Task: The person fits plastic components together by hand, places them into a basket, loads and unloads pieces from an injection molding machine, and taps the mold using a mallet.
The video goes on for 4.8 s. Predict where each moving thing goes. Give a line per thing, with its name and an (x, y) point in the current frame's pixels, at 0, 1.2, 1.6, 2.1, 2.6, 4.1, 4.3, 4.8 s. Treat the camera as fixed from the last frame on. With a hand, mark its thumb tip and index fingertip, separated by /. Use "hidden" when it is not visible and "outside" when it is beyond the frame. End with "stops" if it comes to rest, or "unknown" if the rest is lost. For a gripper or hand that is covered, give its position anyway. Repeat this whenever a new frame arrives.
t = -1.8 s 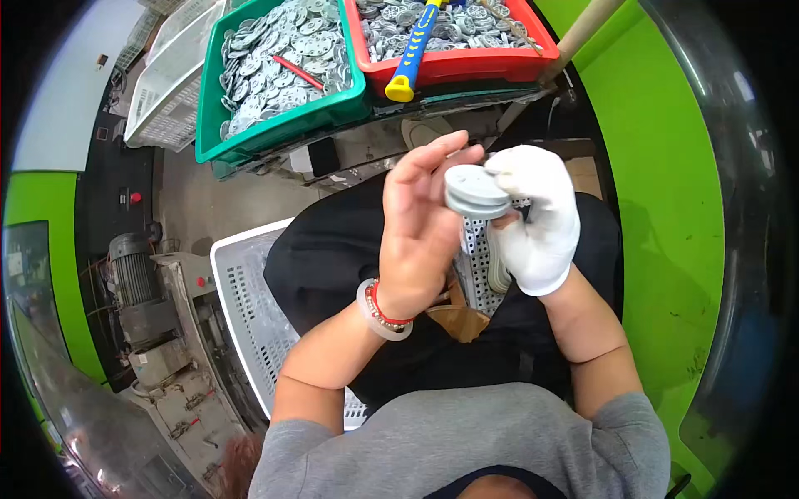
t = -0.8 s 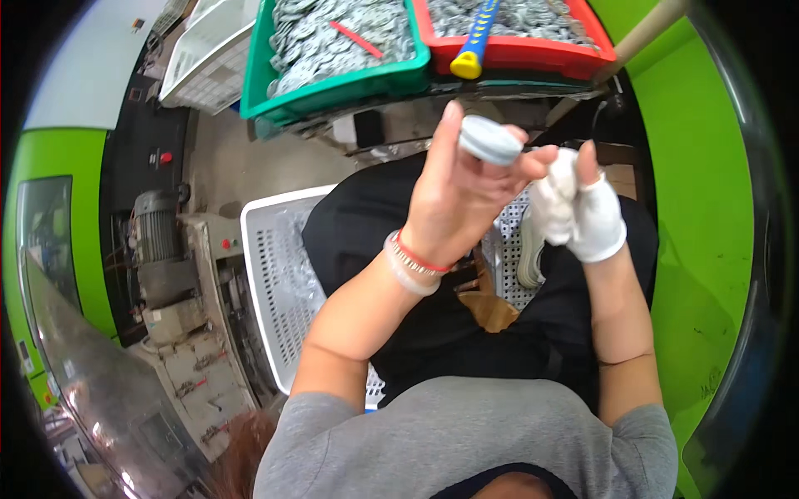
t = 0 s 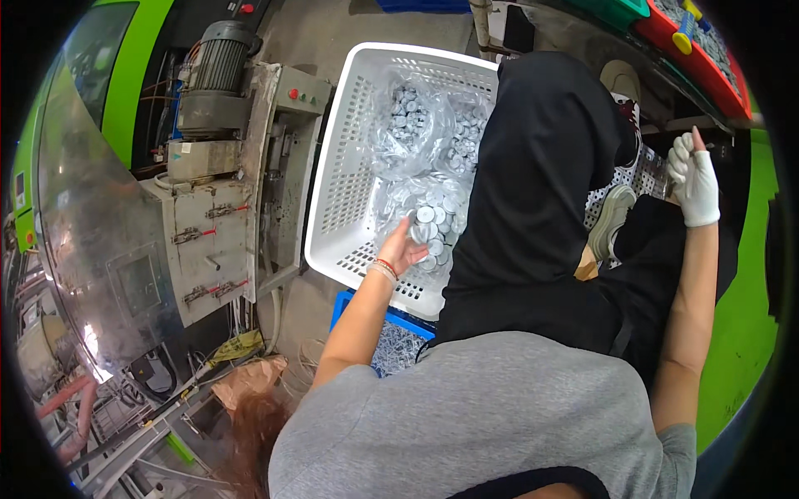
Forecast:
left hand: (408, 222)/(416, 226) (637, 122)/(642, 112) (636, 129)/(643, 117) (635, 129)/(643, 116) (637, 132)/(644, 119) (719, 166)/(736, 120) (707, 161)/(728, 119) (718, 144)/(721, 118)
right hand: (694, 135)/(690, 150) (604, 296)/(601, 304) (617, 275)/(612, 290) (633, 253)/(638, 260) (638, 239)/(638, 244) (745, 163)/(734, 145) (737, 159)/(723, 148) (724, 160)/(720, 151)

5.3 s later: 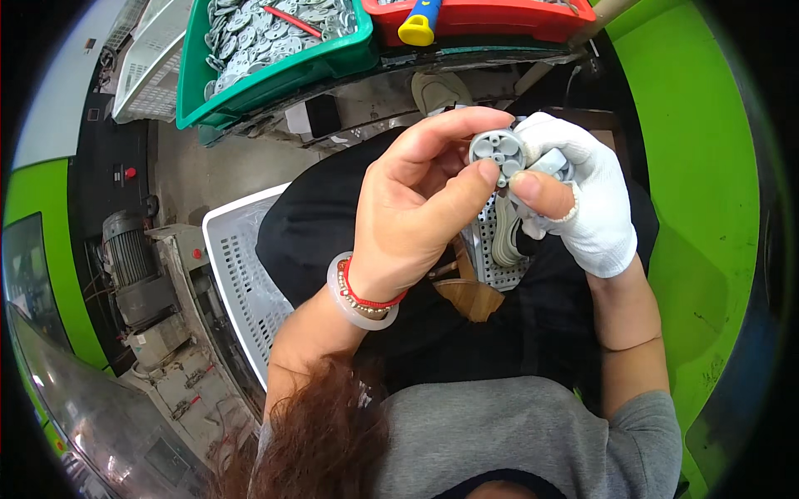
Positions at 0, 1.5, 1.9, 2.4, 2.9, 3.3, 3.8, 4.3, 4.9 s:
round grey plastic part with pegs: (497, 155) (494, 157) (498, 156) (501, 148) (444, 103) (409, 154) (465, 203) (443, 204) (440, 208)
round grey plastic part with pegs: hidden hidden hidden hidden hidden (509, 176) (523, 192) (509, 174) (509, 185)
handful of grey plastic parts: (552, 168) (551, 172) (553, 169) (553, 164) (518, 189) (535, 218) (554, 231) (556, 250) (562, 261)
left hand: (492, 172)/(494, 115) (493, 172)/(492, 124) (493, 174)/(496, 121) (498, 177)/(493, 114) (434, 124)/(443, 69) (403, 128)/(430, 110) (516, 215)/(514, 157) (508, 222)/(492, 137) (511, 235)/(486, 141)
right hand: (512, 184)/(510, 160) (508, 190)/(510, 165) (512, 185)/(511, 164) (517, 176)/(512, 155) (508, 155)/(495, 144) (522, 121)/(486, 139) (546, 132)/(512, 179) (539, 187)/(482, 192) (541, 206)/(489, 212)

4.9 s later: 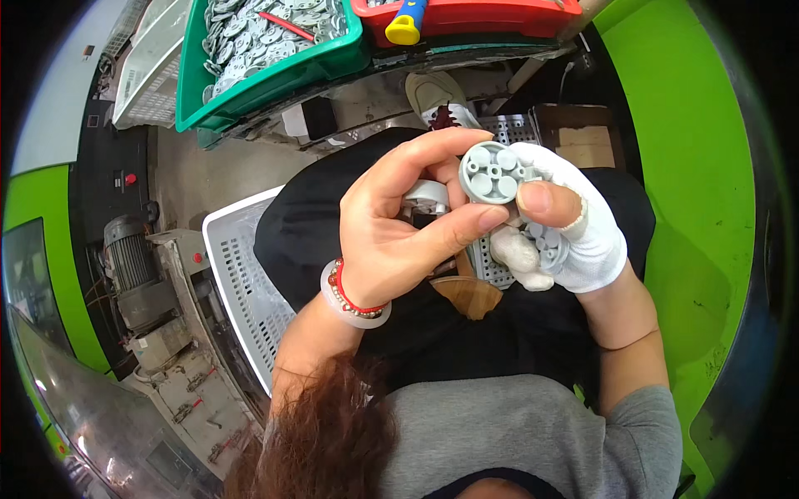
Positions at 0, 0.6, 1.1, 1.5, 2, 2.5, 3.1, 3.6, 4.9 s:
round grey plastic part with pegs: (426, 197) (432, 200) (427, 198) (411, 202) hidden hidden hidden (398, 197) hidden
round grey plastic part with pegs: (492, 172) (505, 161) (504, 175) (482, 167) (498, 159) (502, 172) (505, 176) (463, 173) hidden
handful of grey plastic parts: (547, 243) (557, 185) (557, 186) (541, 180) (546, 178) (544, 182) (549, 184) (549, 173) (465, 267)
left hand: (496, 221)/(468, 131) (496, 214)/(472, 121) (484, 208)/(477, 148) (468, 198)/(466, 160) (471, 188)/(479, 165) (471, 194)/(483, 172) (472, 198)/(489, 177) (432, 183)/(435, 133) (273, 239)/(263, 210)
right hand: (522, 188)/(474, 200) (512, 194)/(517, 150) (511, 202)/(513, 159) (506, 198)/(505, 149) (503, 188)/(518, 168) (502, 193)/(511, 177) (504, 195)/(514, 185) (512, 178)/(524, 173) (468, 213)/(458, 236)

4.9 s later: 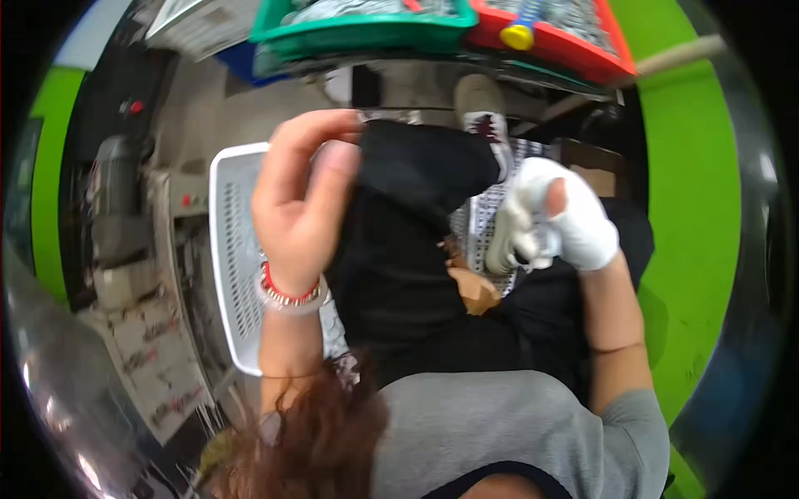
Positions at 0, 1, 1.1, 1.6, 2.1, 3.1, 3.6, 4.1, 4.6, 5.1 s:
round grey plastic part with pegs: hidden (353, 132) (273, 164) hidden hidden hidden hidden hidden hidden hidden
round grey plastic part with pegs: hidden hidden hidden hidden (574, 212) (520, 208) (518, 209) (515, 209) (517, 203) (517, 199)
handful of grey plastic parts: (541, 235) (573, 205) (577, 202) (574, 202) (580, 226) (575, 229) (583, 231) (595, 237) stops
left hand: (363, 161)/(363, 130) (383, 151)/(347, 107) (307, 168)/(291, 154) (326, 184)/(317, 173) (567, 237)/(585, 189) (544, 217)/(552, 169) (557, 217)/(549, 164) (560, 247)/(555, 172) (540, 203)/(570, 168) (558, 238)/(557, 146)
right hand: (569, 185)/(528, 213) (590, 145)/(541, 156) (595, 141)/(547, 149) (608, 144)/(557, 146) (612, 139)/(567, 155) (623, 154)/(531, 134) (575, 163)/(547, 189) (585, 167)/(558, 210) (563, 220)/(568, 180) (599, 189)/(548, 214)

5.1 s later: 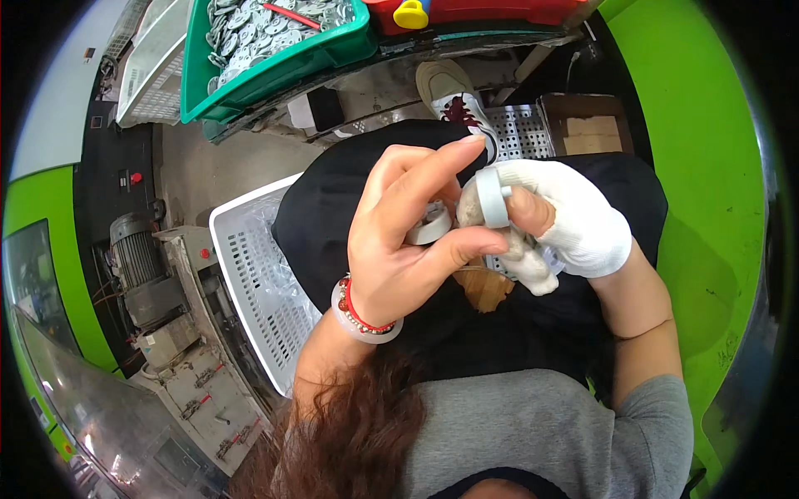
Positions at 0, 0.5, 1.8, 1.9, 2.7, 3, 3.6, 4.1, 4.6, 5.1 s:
round grey plastic part with pegs: (492, 197) (477, 192) (476, 208) (475, 209) (478, 218) (482, 218) (483, 221) (484, 220) (476, 208) (483, 188)
round grey plastic part with pegs: (429, 225) (419, 220) (423, 228) (423, 229) (419, 232) hidden hidden hidden (415, 227) (410, 219)
left hand: (501, 251)/(464, 141) (482, 230)/(483, 169) (493, 240)/(468, 187) (492, 237)/(469, 187) (490, 235)/(479, 193) (486, 230)/(483, 191) (483, 232)/(484, 193) (483, 231)/(484, 191) (476, 218)/(475, 179) (485, 224)/(447, 143)
right hand: (518, 192)/(481, 225) (523, 171)/(489, 239) (499, 205)/(498, 213) (497, 208)/(499, 213) (502, 228)/(505, 224) (497, 238)/(506, 225) (495, 241)/(507, 227) (495, 239)/(511, 228) (503, 235)/(503, 173) (503, 210)/(491, 173)

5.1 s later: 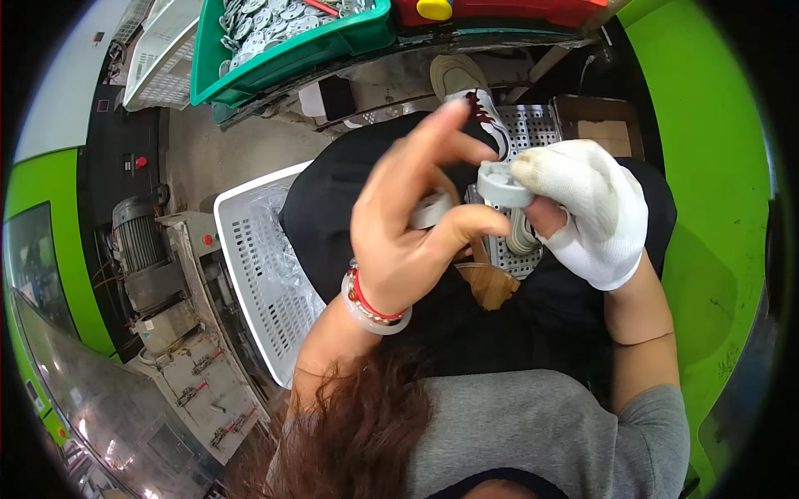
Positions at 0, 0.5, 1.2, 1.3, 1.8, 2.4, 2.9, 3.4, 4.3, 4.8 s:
round grey plastic part with pegs: (504, 183) (499, 173) (501, 167) (500, 167) (497, 164) (498, 164) (495, 166) (502, 187) (511, 198) (514, 200)
round grey plastic part with pegs: (429, 211) (430, 232) (403, 211) (409, 212) (437, 217) (430, 226) (429, 219) hidden hidden hidden
left hand: (505, 220)/(472, 135) (492, 201)/(483, 181) (452, 177)/(432, 169) (469, 191)/(453, 177) (477, 180)/(470, 174) (483, 193)/(471, 180) (466, 177)/(461, 173) (490, 204)/(478, 149) (476, 209)/(501, 172) (476, 214)/(503, 175)
right hand: (522, 207)/(514, 169) (530, 201)/(508, 160) (525, 190)/(515, 155) (527, 191)/(516, 157) (531, 196)/(507, 167) (529, 186)/(512, 164) (537, 199)/(505, 174) (518, 204)/(512, 162) (525, 213)/(510, 169) (520, 216)/(509, 170)

